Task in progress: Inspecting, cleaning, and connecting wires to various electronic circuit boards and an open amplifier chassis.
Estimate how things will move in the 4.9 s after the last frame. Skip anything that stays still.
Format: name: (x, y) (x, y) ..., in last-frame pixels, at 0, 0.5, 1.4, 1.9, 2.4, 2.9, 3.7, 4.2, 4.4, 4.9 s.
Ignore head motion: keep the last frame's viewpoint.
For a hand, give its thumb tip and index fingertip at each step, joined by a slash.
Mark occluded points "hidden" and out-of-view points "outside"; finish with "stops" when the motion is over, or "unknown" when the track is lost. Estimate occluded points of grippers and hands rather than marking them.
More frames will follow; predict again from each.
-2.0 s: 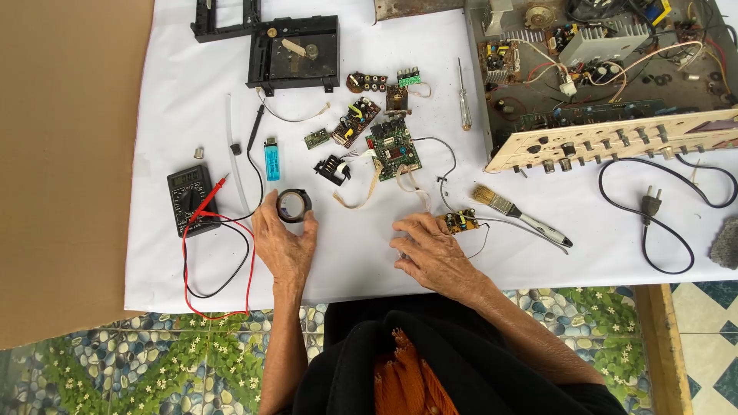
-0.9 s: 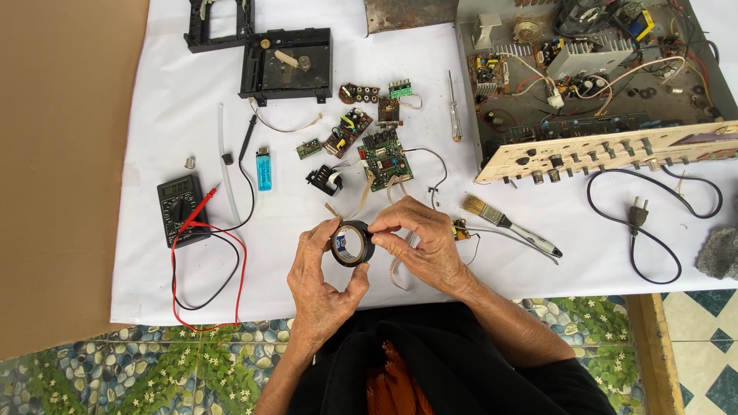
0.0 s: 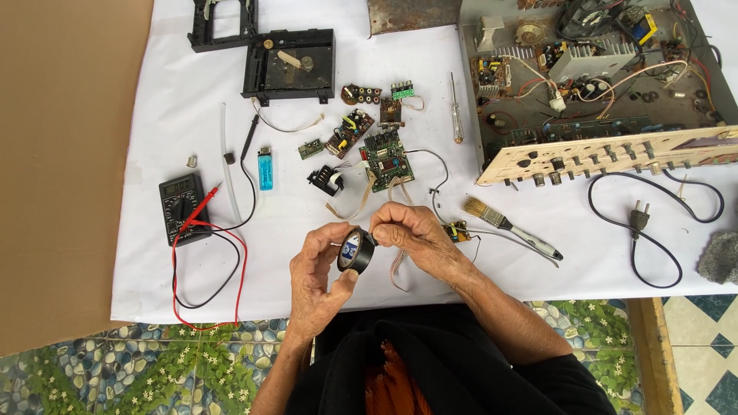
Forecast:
black electrical tape roll: (356, 250) (356, 248) (362, 252) (366, 255) (368, 204) (393, 153) (399, 151) stops
left hand: (353, 272)/(344, 227) (361, 265)/(344, 222) (375, 256)/(381, 233) (385, 255)/(382, 231) (385, 205)/(382, 184) (405, 174)/(403, 139) (411, 172)/(410, 139) (412, 173)/(412, 141) stops
right hand: (375, 227)/(371, 234) (372, 238)/(374, 233) (380, 242)/(381, 251) (388, 235)/(386, 243) (427, 159)/(425, 153) (422, 155)/(421, 152) (424, 154)/(420, 146) (421, 156)/(414, 149) (420, 153)/(421, 151) (424, 162)/(418, 158)

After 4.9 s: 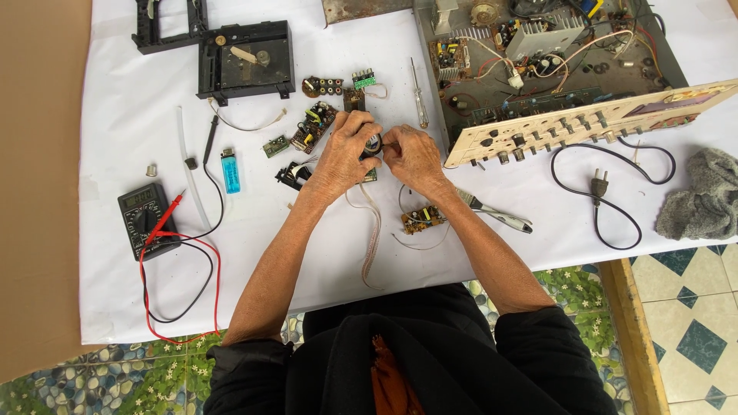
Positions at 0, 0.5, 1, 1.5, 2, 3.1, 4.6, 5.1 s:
black electrical tape roll: (368, 143) (369, 144) (367, 143) (368, 148) (368, 147) (366, 139) (348, 186) (341, 192)
left hand: (380, 163)/(380, 132) (379, 163)/(379, 133) (377, 162)/(377, 131) (377, 163)/(379, 134) (377, 165)/(381, 131) (376, 150)/(377, 128) (377, 200)/(357, 158) (376, 205)/(345, 162)
right hand: (392, 149)/(386, 145) (389, 151)/(388, 144) (384, 146)/(388, 143) (375, 140)/(385, 133) (383, 157)/(383, 143) (391, 153)/(391, 156) (372, 171)/(369, 174) (377, 173)/(365, 177)

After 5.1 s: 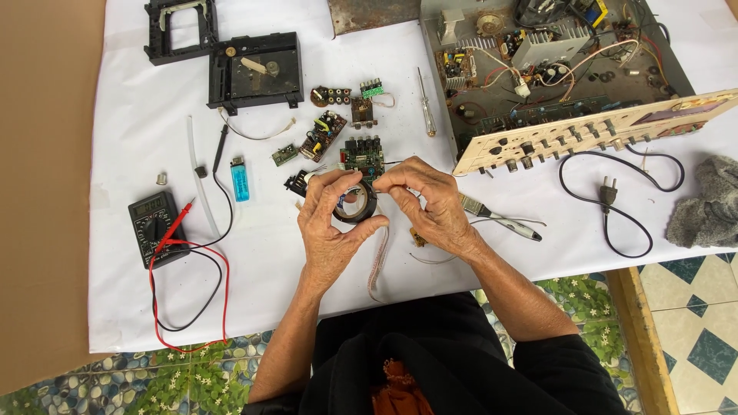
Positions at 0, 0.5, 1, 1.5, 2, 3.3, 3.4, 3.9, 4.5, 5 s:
black electrical tape roll: (354, 202) (356, 204) (344, 205) (321, 206) (266, 217) (264, 221) stops
left hand: (388, 215)/(358, 172) (392, 218)/(355, 173) (385, 211)/(334, 170) (360, 208)/(301, 172) (296, 217)/(253, 195) (276, 220)/(266, 209) (275, 222)/(263, 210) (273, 224)/(263, 213) (434, 273)/(467, 222) (494, 251)/(522, 250)
right hand: (389, 184)/(377, 187) (386, 189)/(376, 191) (412, 182)/(401, 179) (425, 196)/(418, 192) (430, 205)/(424, 201) (437, 237)/(427, 237) (452, 232)/(442, 232) (482, 242)/(466, 239) outside (610, 316)/(598, 305)

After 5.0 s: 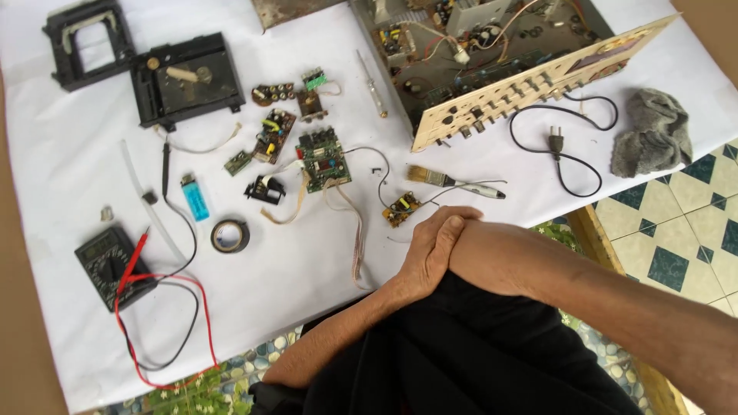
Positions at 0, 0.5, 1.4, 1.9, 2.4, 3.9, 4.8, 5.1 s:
pale ribbon cables: (360, 231) (360, 231) (350, 232) (348, 228) (351, 198) (327, 199) (339, 189) (341, 192)
left hand: (455, 219)/(480, 212) (332, 271)/(364, 256) (352, 293)/(353, 290) (344, 255)/(341, 254) (334, 216)/(320, 180) (329, 184)/(326, 161) (336, 200)/(337, 198) (337, 211)/(339, 207)
right hand: (565, 256)/(553, 248) (450, 231)/(446, 227) (417, 222)/(415, 214) (368, 243)/(358, 224) (326, 208)/(331, 203) (332, 208)/(328, 174) (345, 179)/(340, 183) (345, 178)/(342, 186)

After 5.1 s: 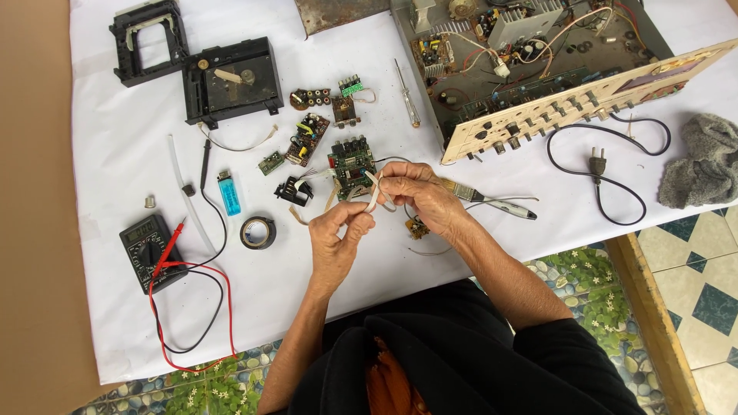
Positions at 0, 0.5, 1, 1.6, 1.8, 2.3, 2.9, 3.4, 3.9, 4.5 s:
pale ribbon cables: (375, 196) (379, 206) (385, 198) (386, 203) (385, 210) (361, 230) (395, 242) stops
left hand: (370, 215)/(371, 212) (379, 221)/(380, 221) (374, 215)/(375, 214) (377, 221)/(378, 225) (381, 224)/(379, 222) (344, 236)/(351, 233) (369, 255)/(378, 250) (370, 252)/(390, 246) (401, 221)/(412, 216) (407, 225)/(393, 225)
right hand: (379, 183)/(376, 190) (376, 181)/(374, 192) (388, 169)/(385, 179) (386, 171)/(385, 180) (386, 177)/(383, 185) (385, 226)/(380, 227) (415, 237)/(407, 229) (486, 203)/(487, 196) (488, 207)/(493, 199) (470, 221)/(473, 201)

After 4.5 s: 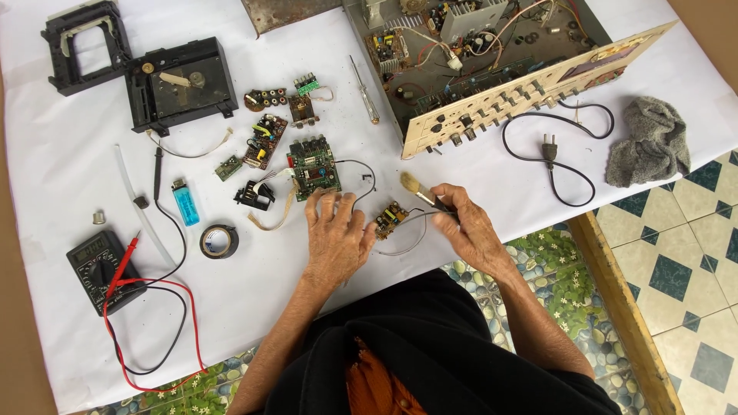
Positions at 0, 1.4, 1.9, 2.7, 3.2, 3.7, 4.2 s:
small yellow-brown power board with wires: (390, 218) (340, 215) (332, 215) (331, 216) (335, 218) (338, 217) (362, 214)
paintbrush: (438, 204) (403, 200) (347, 116) (424, 179) (409, 178) (395, 191) (467, 174)
left hand: (371, 223)/(357, 224) (336, 217)/(338, 216) (331, 215)/(328, 215) (330, 216)/(327, 217) (334, 217)/(331, 219) (338, 217)/(333, 218) (359, 213)/(355, 213)
right hand: (432, 215)/(435, 195) (403, 202)/(401, 195) (355, 129)/(347, 125) (424, 181)/(424, 188) (417, 173)/(423, 178) (418, 190)/(412, 198) (479, 178)/(475, 184)

